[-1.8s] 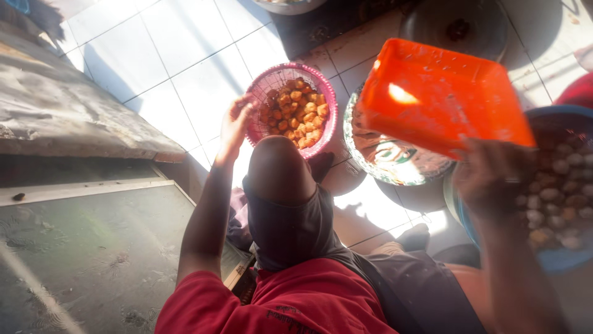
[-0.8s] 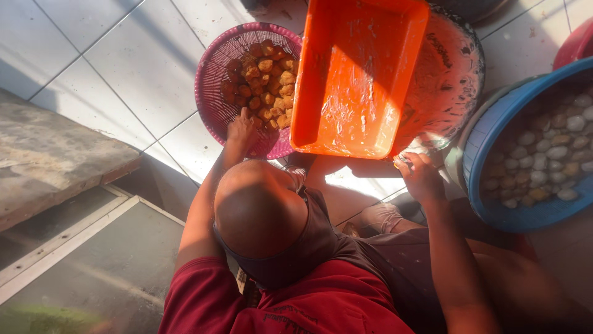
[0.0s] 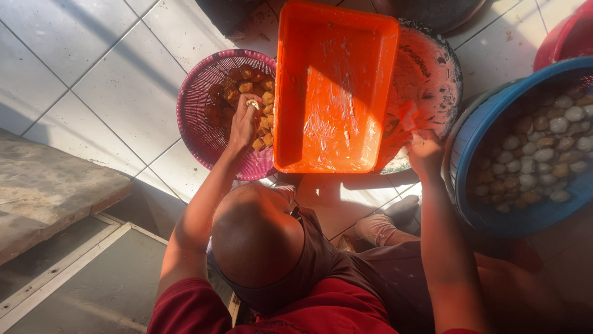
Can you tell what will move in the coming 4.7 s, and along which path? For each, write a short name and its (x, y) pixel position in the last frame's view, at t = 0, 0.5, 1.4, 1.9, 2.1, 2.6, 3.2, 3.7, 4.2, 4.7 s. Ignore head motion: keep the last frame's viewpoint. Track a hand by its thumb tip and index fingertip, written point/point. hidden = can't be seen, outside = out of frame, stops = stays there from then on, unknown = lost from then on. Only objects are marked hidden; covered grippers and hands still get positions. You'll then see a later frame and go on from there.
red plastic spatula: (410, 121) (407, 96) (459, 110) (433, 143) (432, 139) (444, 149) (414, 162) (458, 137) (402, 113) (387, 93)
fried tofu piece: (251, 105) (218, 130) (419, 147) (410, 119) (408, 134) (396, 125) (393, 138) (363, 154) (349, 163) (349, 163)
left hand: (252, 103)/(257, 103) (220, 123)/(219, 121) (413, 153)/(413, 145) (415, 134)/(408, 125) (416, 157)/(411, 118) (412, 152)/(408, 126) (406, 160)/(402, 139) (363, 160)/(362, 147) (275, 118)/(260, 104) (272, 120)/(261, 114)
right hand: (415, 134)/(414, 132) (407, 96)/(401, 95) (430, 151)/(431, 153) (449, 173)/(427, 165) (450, 171)/(437, 163) (460, 178)/(458, 166) (429, 186)/(409, 184) (459, 163)/(435, 159) (402, 128)/(403, 126) (386, 109)/(383, 104)

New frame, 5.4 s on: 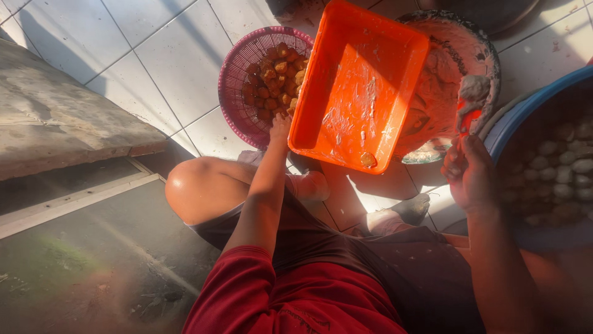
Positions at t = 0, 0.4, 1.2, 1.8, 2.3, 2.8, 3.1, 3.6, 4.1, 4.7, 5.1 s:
red plastic spatula: (470, 111) (486, 130) (436, 119) (424, 136) (431, 147) (433, 131) (443, 110) (442, 114) (442, 88) (423, 102) (415, 119)
fried tofu piece: hidden hidden (404, 156) (407, 115) (398, 116) (379, 147) (379, 154) stops
fried tofu piece: hidden hidden hidden hidden hidden hidden hidden hidden (332, 70) (388, 130) (385, 91)
left hand: (297, 123)/(290, 117) (292, 124)/(282, 113) (395, 159)/(399, 152) (399, 127)/(401, 115) (397, 130)/(398, 114) (384, 149)/(378, 131) (275, 93)/(267, 86) (280, 114)/(272, 110) (331, 93)/(327, 76) (397, 140)/(391, 124) (378, 97)/(373, 88)
right hand: (468, 139)/(459, 145) (477, 155)/(471, 162) (411, 159)/(413, 155) (440, 165)/(426, 158) (441, 170)/(445, 160) (443, 150)/(417, 155) (447, 125)/(423, 129) (439, 125)/(439, 121) (433, 114)/(430, 115) (404, 135)/(399, 133) (426, 141)/(403, 152)

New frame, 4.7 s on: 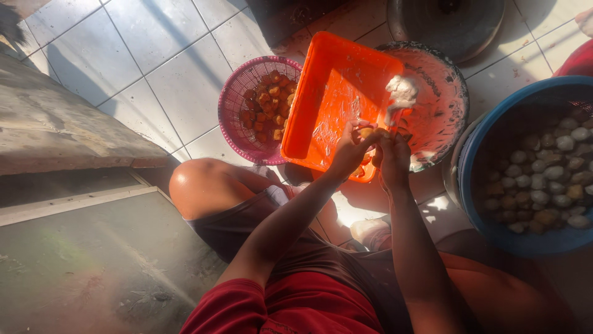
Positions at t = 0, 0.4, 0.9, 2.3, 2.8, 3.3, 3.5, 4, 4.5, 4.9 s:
red plastic spatula: (397, 107) (391, 121) (395, 119) (417, 132) (423, 131) (420, 114) (430, 98) (433, 106) (439, 133) (435, 139)
fried tofu piece: (370, 134) (366, 102) (379, 109) (361, 124) (366, 146) stops
fried tofu piece: hidden hidden hidden hidden hidden hidden hidden (280, 79) (397, 151) (392, 151)
left hand: (377, 140)/(372, 128) (360, 105)/(356, 100) (369, 126)/(371, 92) (361, 131)/(357, 119) (304, 79)/(302, 70) (279, 141)/(268, 134) (273, 139)/(268, 136) (282, 88)/(279, 77) (395, 155)/(394, 148) (390, 150)/(394, 140)
right hand: (383, 135)/(378, 134) (401, 139)/(383, 150) (406, 140)/(407, 136) (426, 150)/(406, 154) (420, 142)/(416, 139) (427, 115)/(421, 113) (427, 108)/(423, 107) (416, 126)/(417, 133) (403, 153)/(412, 151) (392, 159)/(409, 151)

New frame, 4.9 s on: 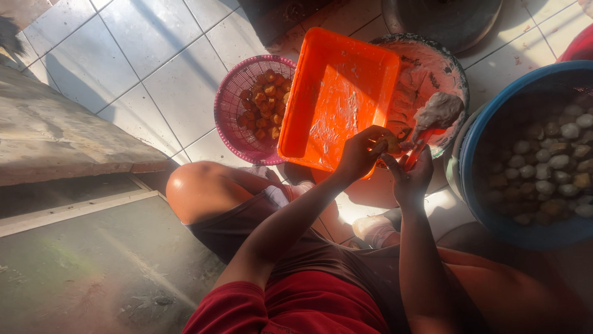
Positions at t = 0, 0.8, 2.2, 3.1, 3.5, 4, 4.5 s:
red plastic spatula: (428, 132) (430, 128) (438, 137) (413, 131) (429, 96) (417, 105) (449, 108)
fried tofu piece: (387, 146) (403, 152) (362, 117) (366, 120) stops
fried tofu piece: hidden hidden hidden hidden hidden (343, 100) (407, 137)
left hand: (386, 145)/(389, 135) (395, 142)/(398, 144) (363, 125)/(357, 110) (282, 140)/(274, 137) (276, 144)/(272, 141) (339, 104)/(335, 90) (402, 130)/(407, 130)
right hand: (387, 154)/(404, 145) (412, 146)/(413, 148) (439, 153)/(420, 158) (410, 136)/(414, 126) (421, 111)/(423, 107) (397, 124)/(401, 128) (417, 131)/(419, 132)

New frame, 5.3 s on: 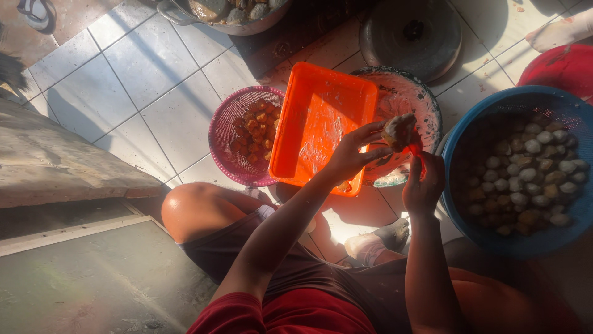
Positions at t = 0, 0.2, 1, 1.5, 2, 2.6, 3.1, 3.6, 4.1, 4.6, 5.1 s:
red plastic spatula: (410, 144) (411, 148) (383, 162) (423, 157) (424, 152) (410, 129) (418, 111) (413, 137) (427, 153) (415, 139) (413, 146)
fried tofu piece: (391, 133) (383, 126) (380, 131) (358, 134) (364, 110) stops
fried tofu piece: hidden hidden hidden hidden hidden hidden (253, 116) (382, 162) (366, 164) (372, 171) (377, 154)
left hand: (387, 153)/(386, 126) (387, 139)/(381, 121) (381, 140)/(376, 125) (364, 139)/(354, 123) (265, 138)/(251, 133) (254, 156)/(250, 155) (255, 115)/(259, 119) (373, 163)/(379, 163) (370, 166)/(370, 155) (373, 172)/(369, 158) (369, 149)/(372, 149)
right hand: (415, 158)/(413, 154) (414, 160)/(416, 156) (389, 172)/(381, 180) (430, 172)/(406, 181) (419, 159)/(411, 159) (410, 129)/(407, 129) (411, 130)/(403, 132) (379, 172)/(384, 161) (387, 175)/(396, 170) (381, 173)/(386, 169) (389, 172)/(390, 167)

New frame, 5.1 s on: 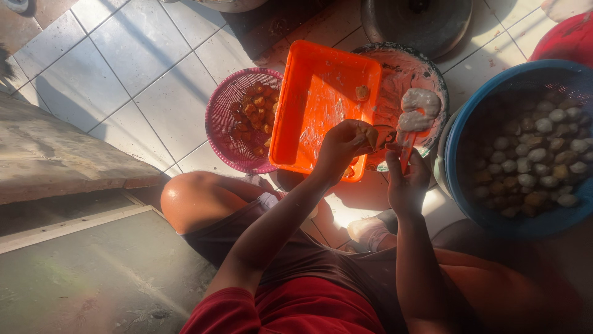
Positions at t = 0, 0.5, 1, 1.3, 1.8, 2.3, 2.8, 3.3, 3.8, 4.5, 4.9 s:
red plastic spatula: (412, 128) (431, 121) (400, 133) (404, 135) (414, 143) (397, 141) (412, 142) (435, 136) (394, 133) (408, 89) (400, 103)
fried tofu piece: (375, 137) (387, 141) (385, 127) (386, 137) (384, 125) (381, 128) (346, 125) (360, 104) stops
fried tofu piece: hidden hidden hidden hidden hidden hidden hidden hidden hidden (230, 114) (371, 133)
left hand: (367, 132)/(370, 132) (382, 140)/(382, 139) (382, 139)/(375, 128) (387, 147)/(384, 119) (383, 138)/(381, 115) (373, 128)/(378, 112) (354, 130)/(349, 123) (268, 96)/(260, 88) (274, 147)/(268, 147) (232, 111)/(230, 109) (365, 123)/(368, 132)
right hand: (388, 155)/(389, 150) (401, 145)/(399, 147) (403, 153)/(388, 156) (407, 155)/(402, 150) (414, 155)/(416, 150) (401, 161)/(394, 159) (416, 159)/(394, 171) (429, 141)/(421, 140) (398, 133)/(400, 133) (403, 106)/(398, 109) (368, 138)/(379, 130)

